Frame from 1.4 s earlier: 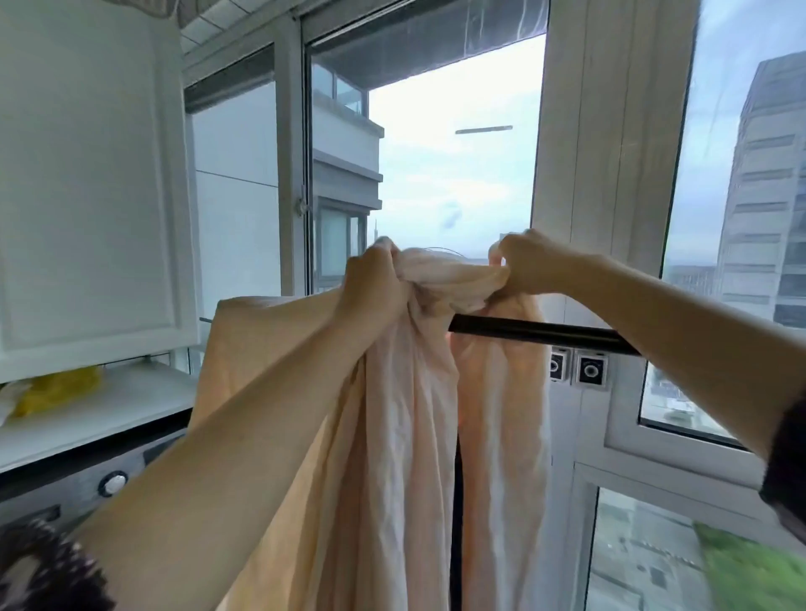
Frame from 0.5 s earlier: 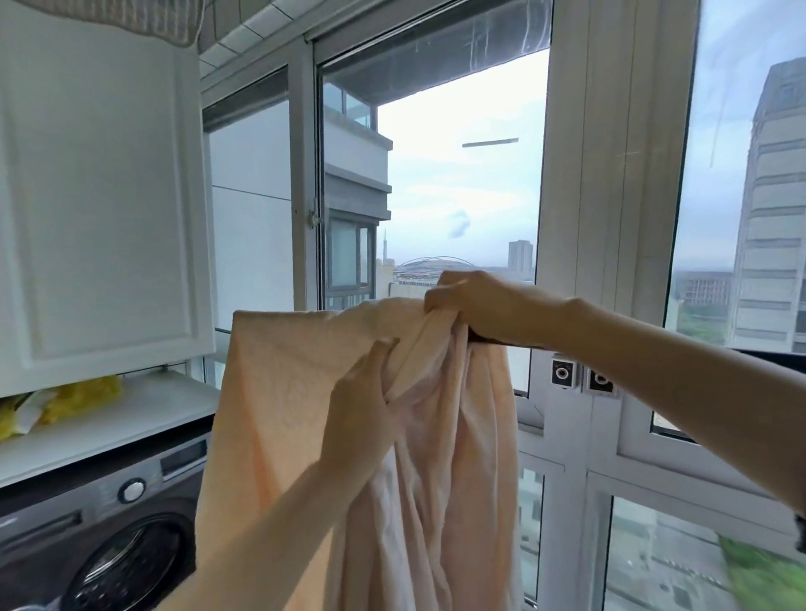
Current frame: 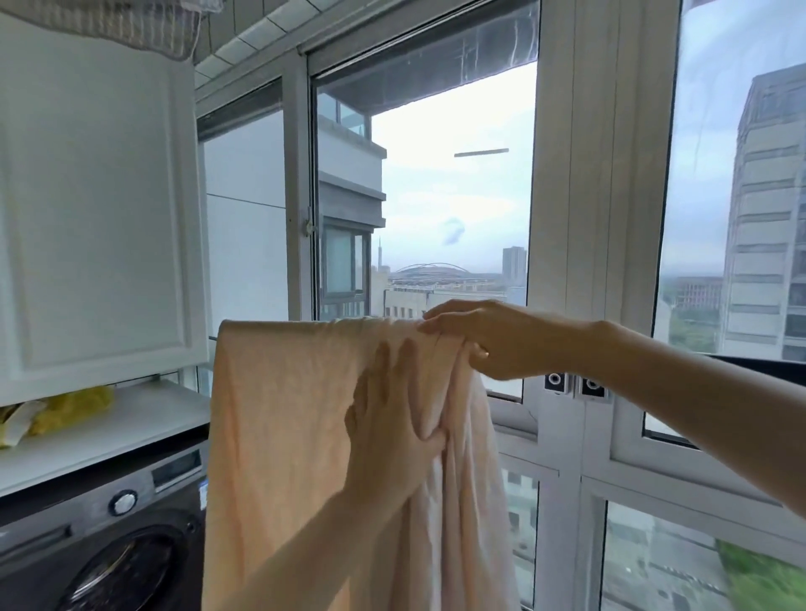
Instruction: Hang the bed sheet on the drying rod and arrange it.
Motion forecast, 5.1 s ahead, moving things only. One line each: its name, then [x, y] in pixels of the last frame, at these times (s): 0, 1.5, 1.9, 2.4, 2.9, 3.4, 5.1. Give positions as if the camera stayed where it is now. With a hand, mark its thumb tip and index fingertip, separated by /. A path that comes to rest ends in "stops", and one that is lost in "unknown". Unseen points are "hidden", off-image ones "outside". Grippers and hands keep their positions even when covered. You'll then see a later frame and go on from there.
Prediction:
peach bed sheet with dark trim: [327, 460] [412, 475] [412, 475] [403, 461] [433, 481] [451, 509] [402, 518]
left hand: [454, 423]/[406, 337] [245, 388]/[256, 373] [217, 355]/[219, 339] [222, 329]/[228, 330] [258, 296]/[265, 298] [265, 312]/[259, 331] [243, 312]/[251, 314]
right hand: [467, 341]/[419, 328] [290, 331]/[291, 317] [245, 338]/[253, 317] [257, 318]/[252, 316] [294, 282]/[305, 286] [360, 300]/[362, 308] [246, 322]/[253, 322]

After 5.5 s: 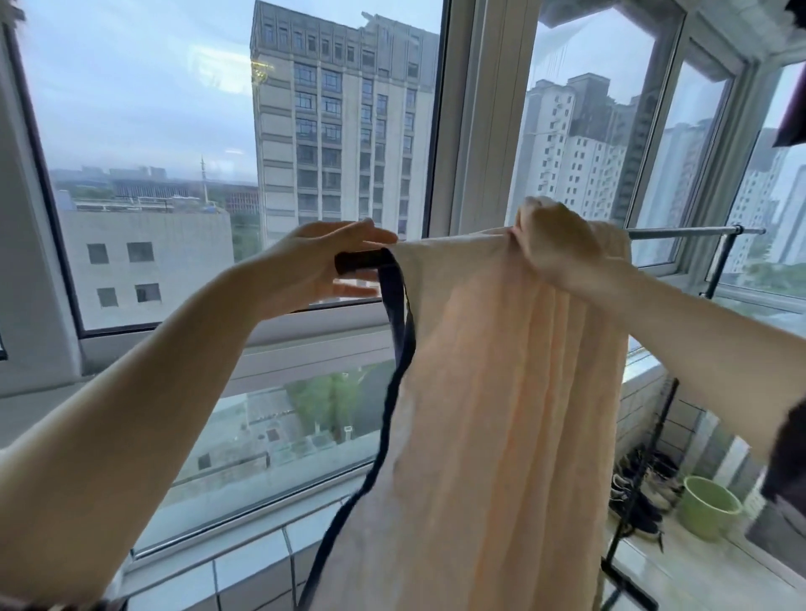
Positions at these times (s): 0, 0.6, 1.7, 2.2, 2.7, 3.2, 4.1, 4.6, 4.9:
peach bed sheet with dark trim: [485, 422] [500, 453] [464, 461] [472, 448] [469, 417] [443, 389] [416, 367] [441, 355] [439, 351]
right hand: [517, 226]/[521, 229] [374, 310]/[395, 321] [341, 335]/[371, 360] [338, 344]/[372, 368] [433, 283]/[437, 290] [570, 240]/[542, 218] [586, 235]/[584, 236] [630, 235]/[629, 233] [593, 246]/[582, 222]

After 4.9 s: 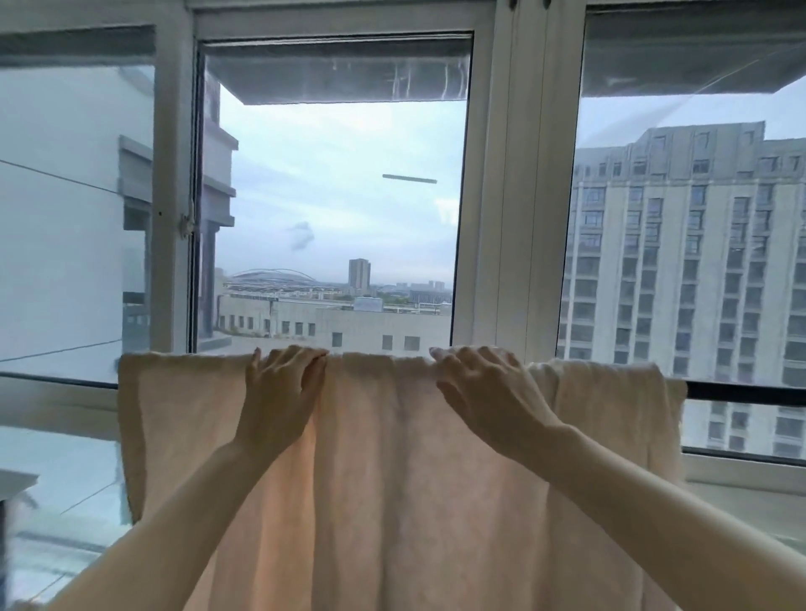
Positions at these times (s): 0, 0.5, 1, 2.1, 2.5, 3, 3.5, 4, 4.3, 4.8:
peach bed sheet with dark trim: [403, 485] [427, 490] [410, 484] [551, 505] [628, 509] [621, 483] [622, 481] [601, 459] [605, 491] [569, 496]
left hand: [321, 356]/[327, 358] [319, 353]/[320, 363] [343, 355]/[344, 362] [543, 358]/[544, 378] [644, 372]/[627, 383] [787, 388]/[778, 389] outside/[778, 397] [752, 353]/[764, 366] [623, 340]/[637, 346] [618, 335]/[619, 348]
right hand: [439, 386]/[436, 353] [530, 380]/[556, 385] [456, 371]/[467, 367] [719, 389]/[694, 379] outside outside outside/[788, 382] [763, 371]/[751, 373] [705, 373]/[694, 372] [676, 349]/[666, 349]

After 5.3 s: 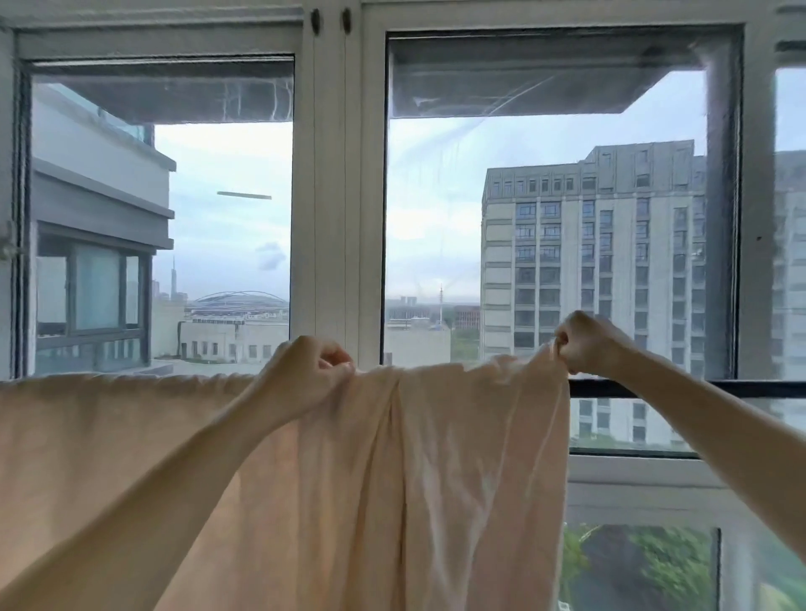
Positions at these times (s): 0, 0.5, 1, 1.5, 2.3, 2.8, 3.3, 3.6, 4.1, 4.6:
peach bed sheet with dark trim: [283, 491] [293, 506] [394, 491] [398, 508] [415, 516] [406, 503] [413, 513] [418, 511] [413, 498] [508, 525]
left hand: [354, 365]/[358, 368] [354, 364]/[354, 372] [385, 346]/[381, 358] [429, 378]/[422, 384] [472, 382]/[470, 381] [382, 376]/[375, 387] [418, 375]/[421, 370] [472, 387]/[463, 382] [397, 388]/[376, 392] [567, 385]/[553, 376]
right hand: [564, 351]/[560, 368] [451, 394]/[450, 390] [659, 355]/[658, 373] [557, 380]/[541, 371] [557, 378]/[548, 378] [576, 379]/[575, 389] [537, 382]/[542, 389] [523, 385]/[535, 392] [610, 372]/[621, 389] [653, 376]/[634, 374]

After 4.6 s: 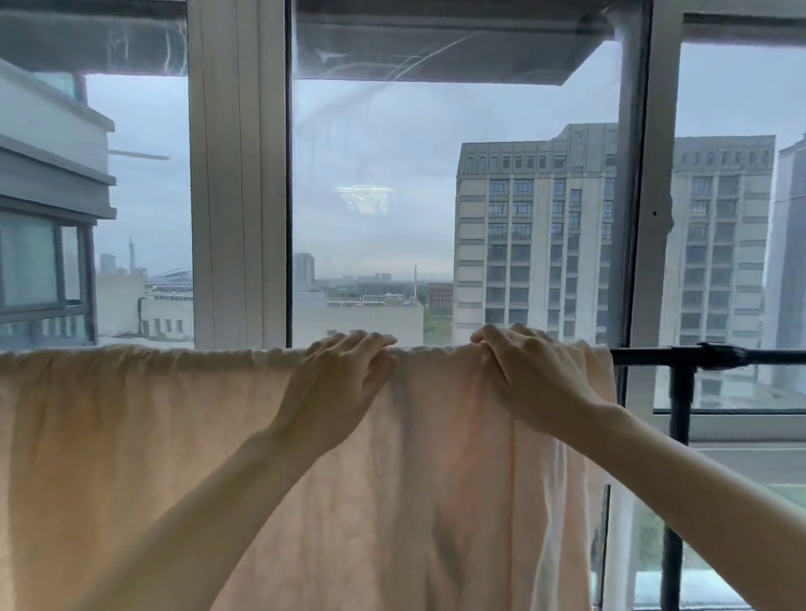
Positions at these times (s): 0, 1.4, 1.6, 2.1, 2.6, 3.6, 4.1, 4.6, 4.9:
peach bed sheet with dark trim: [321, 491] [395, 486] [397, 478] [434, 483] [551, 491] [490, 487] [323, 443] [216, 499] [178, 498]
left hand: [392, 353]/[395, 345] [452, 359]/[433, 354] [414, 358]/[392, 361] [399, 347]/[397, 348] [715, 389]/[661, 356] [545, 329]/[522, 336] [378, 308]/[377, 293] [226, 407]/[228, 365] [404, 366]/[384, 381]
right hand: [483, 343]/[476, 342] [564, 349]/[576, 357] [622, 343]/[628, 356] [663, 342]/[665, 361] [690, 357]/[666, 347] [577, 344]/[588, 334] [451, 284]/[437, 276] [363, 334]/[348, 342] [393, 350]/[394, 366]

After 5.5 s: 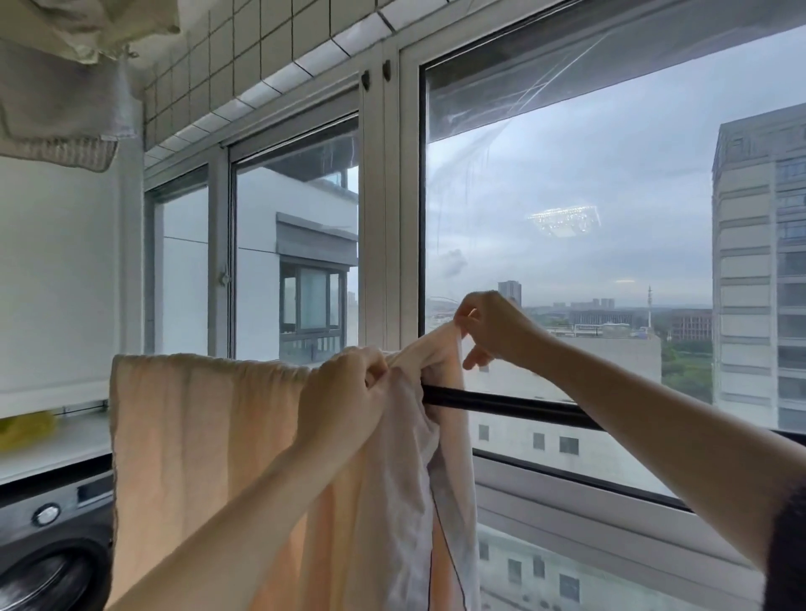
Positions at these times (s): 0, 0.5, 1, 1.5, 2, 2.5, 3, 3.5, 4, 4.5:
peach bed sheet with dark trim: [246, 460] [420, 499] [469, 552] [487, 589] [431, 550] [445, 514] [457, 536] [476, 593] outside hidden
left hand: [395, 366]/[390, 385] [499, 297]/[502, 329] [634, 424]/[635, 415] [723, 479]/[688, 463] [615, 421]/[629, 447] [696, 459]/[670, 395] [674, 411]/[673, 442] [732, 471]/[708, 509] outside outside
right hand: [457, 321]/[456, 326] [580, 253]/[564, 264] [740, 414]/[731, 424] [708, 405]/[683, 410] [652, 367]/[647, 382] [644, 379]/[646, 383] [695, 430]/[657, 410] [785, 369]/[760, 380] outside outside

